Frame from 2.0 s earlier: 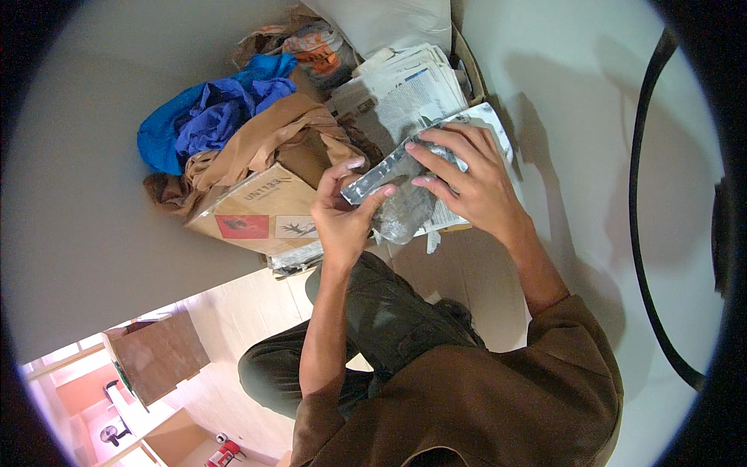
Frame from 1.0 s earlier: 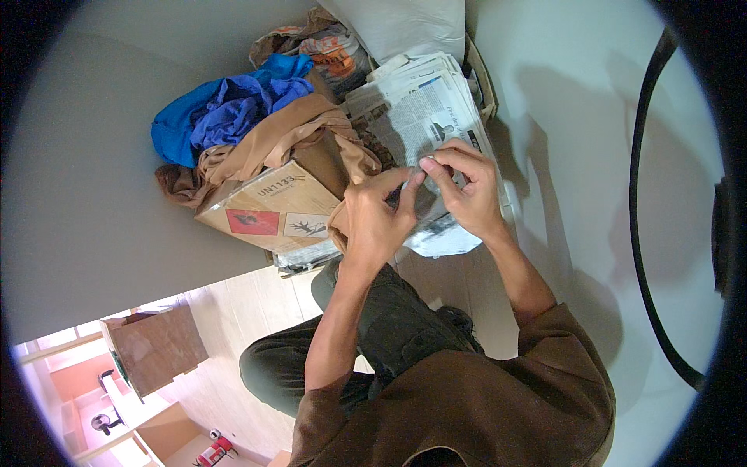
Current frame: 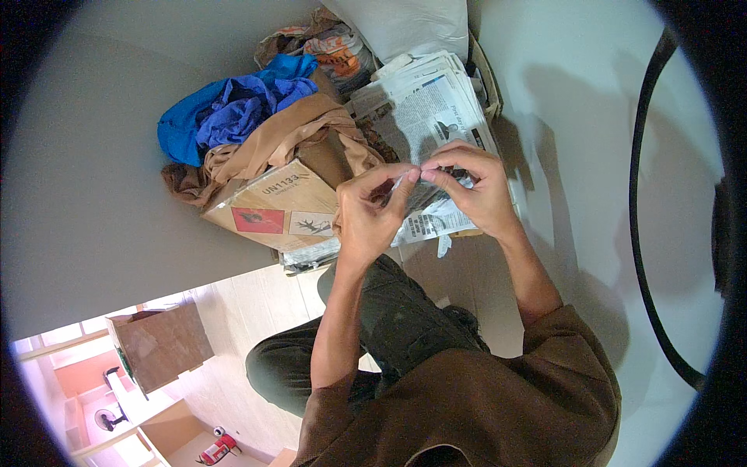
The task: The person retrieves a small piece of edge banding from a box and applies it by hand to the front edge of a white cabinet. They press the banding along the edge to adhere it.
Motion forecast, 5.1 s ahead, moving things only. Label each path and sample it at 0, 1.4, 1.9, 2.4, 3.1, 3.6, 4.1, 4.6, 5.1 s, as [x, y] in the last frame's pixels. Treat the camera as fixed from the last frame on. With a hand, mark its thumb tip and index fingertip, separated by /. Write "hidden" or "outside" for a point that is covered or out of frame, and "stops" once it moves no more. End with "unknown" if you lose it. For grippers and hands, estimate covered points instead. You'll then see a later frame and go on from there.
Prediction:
worn grey and white sandpaper sheet: [423, 194] [415, 194] [423, 218] [427, 237] [421, 204] [426, 215] [422, 221] [432, 231] [429, 217]
left hand: [413, 177]/[413, 172] [403, 200]/[404, 189] [405, 198]/[409, 186] [406, 190]/[410, 182] [412, 181]/[405, 169] [409, 182]/[405, 175] [406, 186]/[398, 185] [415, 195]/[398, 200] [404, 204]/[398, 192]
right hand: [426, 178]/[424, 163] [413, 196]/[405, 166] [427, 180]/[426, 165] [420, 175]/[422, 170] [421, 164]/[421, 163] [419, 163]/[424, 164] [414, 174]/[417, 169] [420, 165]/[422, 170] [448, 139]/[446, 151]

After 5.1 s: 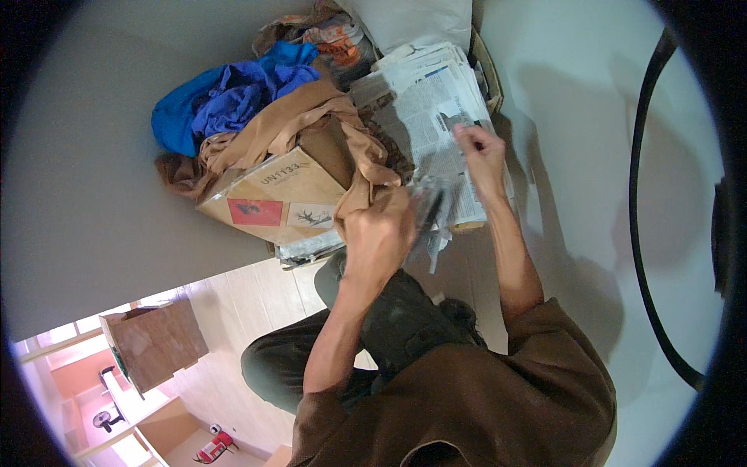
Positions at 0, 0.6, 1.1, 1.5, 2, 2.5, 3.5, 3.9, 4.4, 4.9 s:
worn grey and white sandpaper sheet: [431, 210] [430, 182] hidden hidden hidden hidden hidden hidden hidden hidden
small dark grey folded strip: [453, 124] [453, 141] [277, 311] [261, 358] outside outside outside outside outside outside
left hand: [406, 196]/[400, 184] [384, 166]/[370, 149] [276, 334]/[264, 323] [256, 377]/[253, 372] outside outside outside outside outside outside
right hand: [448, 132]/[446, 144] [452, 145]/[445, 134] [291, 309]/[272, 301] [269, 343]/[259, 336] outside outside outside outside outside outside

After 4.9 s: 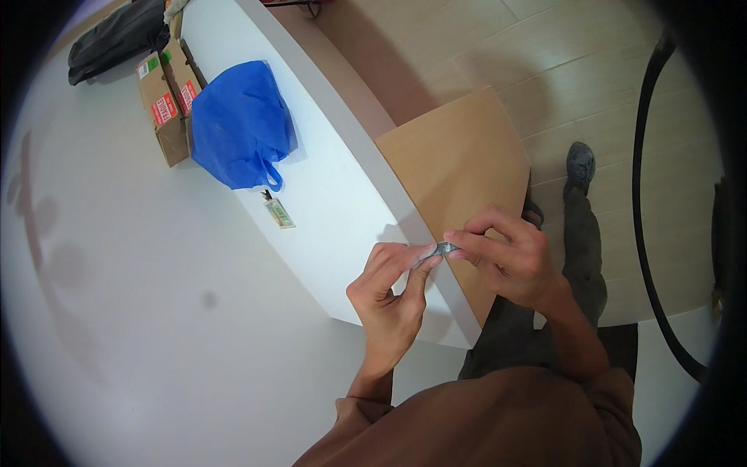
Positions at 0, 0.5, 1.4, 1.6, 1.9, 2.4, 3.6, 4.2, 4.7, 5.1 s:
small dark grey folded strip: [445, 249] [451, 231] [407, 167] [396, 172] [398, 170] [392, 169] [383, 164] [376, 158] [370, 159] [416, 205]
small pale translucent scrap: [423, 258] [423, 246] [361, 249] [365, 253] [366, 252] [367, 254] [364, 254] [362, 251] [360, 252] [356, 254]
left hand: [433, 259]/[430, 242] [440, 248]/[431, 229] [382, 249]/[365, 228] [381, 251]/[362, 230] [383, 255]/[366, 233] [383, 255]/[366, 234] [383, 260]/[363, 237] [377, 257]/[358, 236] [374, 258]/[356, 237] [372, 259]/[352, 240]
right hand: [458, 254]/[445, 232] [452, 241]/[454, 208] [409, 176]/[407, 165] [405, 179]/[401, 169] [403, 183]/[400, 169] [399, 180]/[395, 166] [395, 179]/[389, 164] [393, 180]/[390, 168] [386, 172]/[383, 160] [421, 216]/[422, 206]

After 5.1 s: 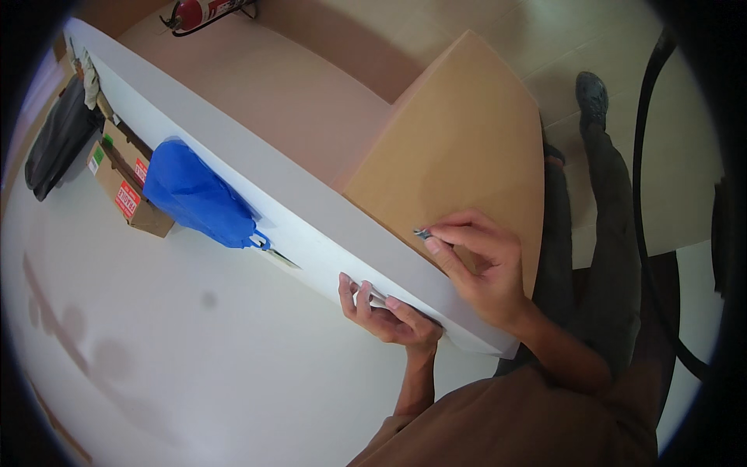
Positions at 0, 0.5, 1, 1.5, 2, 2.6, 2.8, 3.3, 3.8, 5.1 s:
small dark grey folded strip: [424, 235] [424, 251] [444, 239] [430, 236] [422, 243] [422, 251] [416, 249] [405, 243] [388, 229] [350, 204]
right hand: [432, 246]/[430, 235] [433, 263]/[430, 251] [450, 246]/[447, 238] [442, 254]/[436, 239] [433, 251]/[427, 236] [430, 263]/[422, 246] [431, 261]/[424, 248] [423, 254]/[414, 240] [406, 235]/[394, 224] [381, 219]/[369, 207]

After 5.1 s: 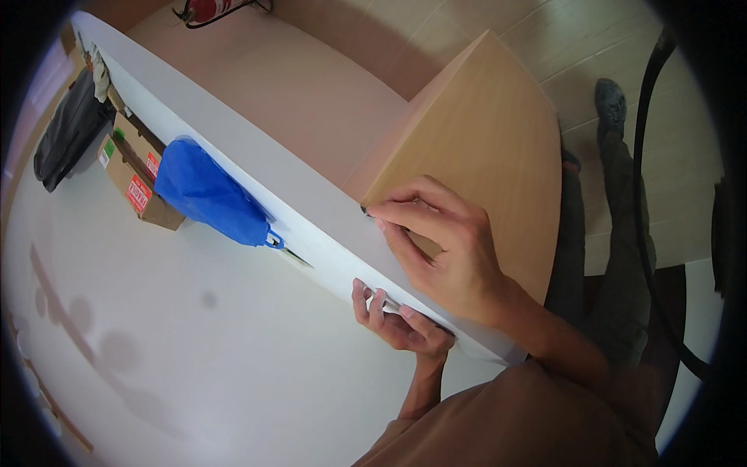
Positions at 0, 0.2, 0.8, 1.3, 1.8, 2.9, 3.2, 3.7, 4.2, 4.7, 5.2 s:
small dark grey folded strip: [368, 211] [374, 220] [463, 215] [417, 247] [388, 236] [365, 214] [380, 217] [388, 227] [394, 230] [381, 219] [364, 210]
left hand: [404, 307]/[378, 288] [405, 308]/[381, 289] [381, 265]/[361, 228] [319, 242]/[315, 249] [312, 263]/[312, 249] [317, 258]/[312, 246] [314, 261]/[311, 252] [327, 257]/[313, 245] [326, 259]/[319, 244] [328, 258]/[316, 242] [323, 259]/[312, 244]
right hand: [398, 227]/[387, 215] [395, 226]/[386, 218] [469, 224]/[467, 217] [430, 255]/[424, 241] [404, 247]/[397, 235] [395, 238]/[386, 223] [395, 229]/[391, 213] [400, 234]/[396, 222] [406, 237]/[401, 227] [402, 230]/[394, 226] [390, 224]/[382, 218]

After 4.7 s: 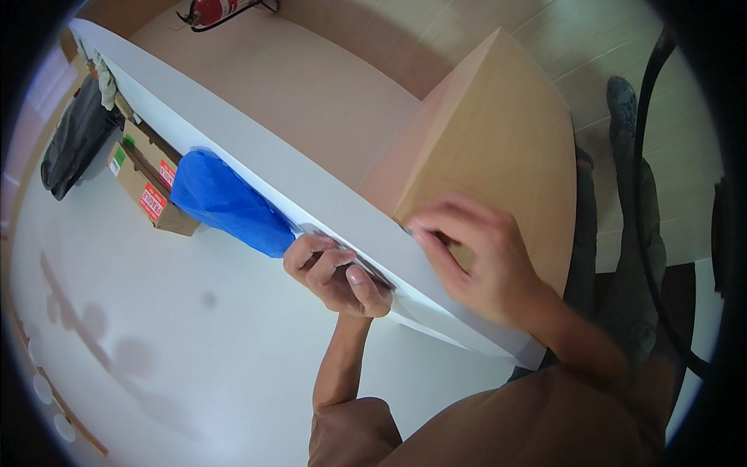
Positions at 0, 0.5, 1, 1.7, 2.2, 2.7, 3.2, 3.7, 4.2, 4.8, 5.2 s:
small dark grey folded strip: [410, 230] [392, 221] [390, 221] [410, 227] [361, 214] [388, 221] [419, 203] stops
left hand: [356, 268]/[344, 253] [351, 270]/[339, 254] [347, 268]/[336, 253] [343, 264]/[334, 252] [344, 263]/[333, 253] [349, 261]/[329, 240] [372, 248]/[356, 215] [375, 266]/[374, 218] [329, 249]/[377, 226] [339, 232]/[375, 220] [353, 225]/[371, 221]
right hand: [429, 240]/[422, 236] [418, 235]/[411, 230] [415, 233]/[411, 229] [422, 230]/[417, 222] [387, 228]/[380, 220] [400, 226]/[400, 222] [428, 207]/[424, 207] stops

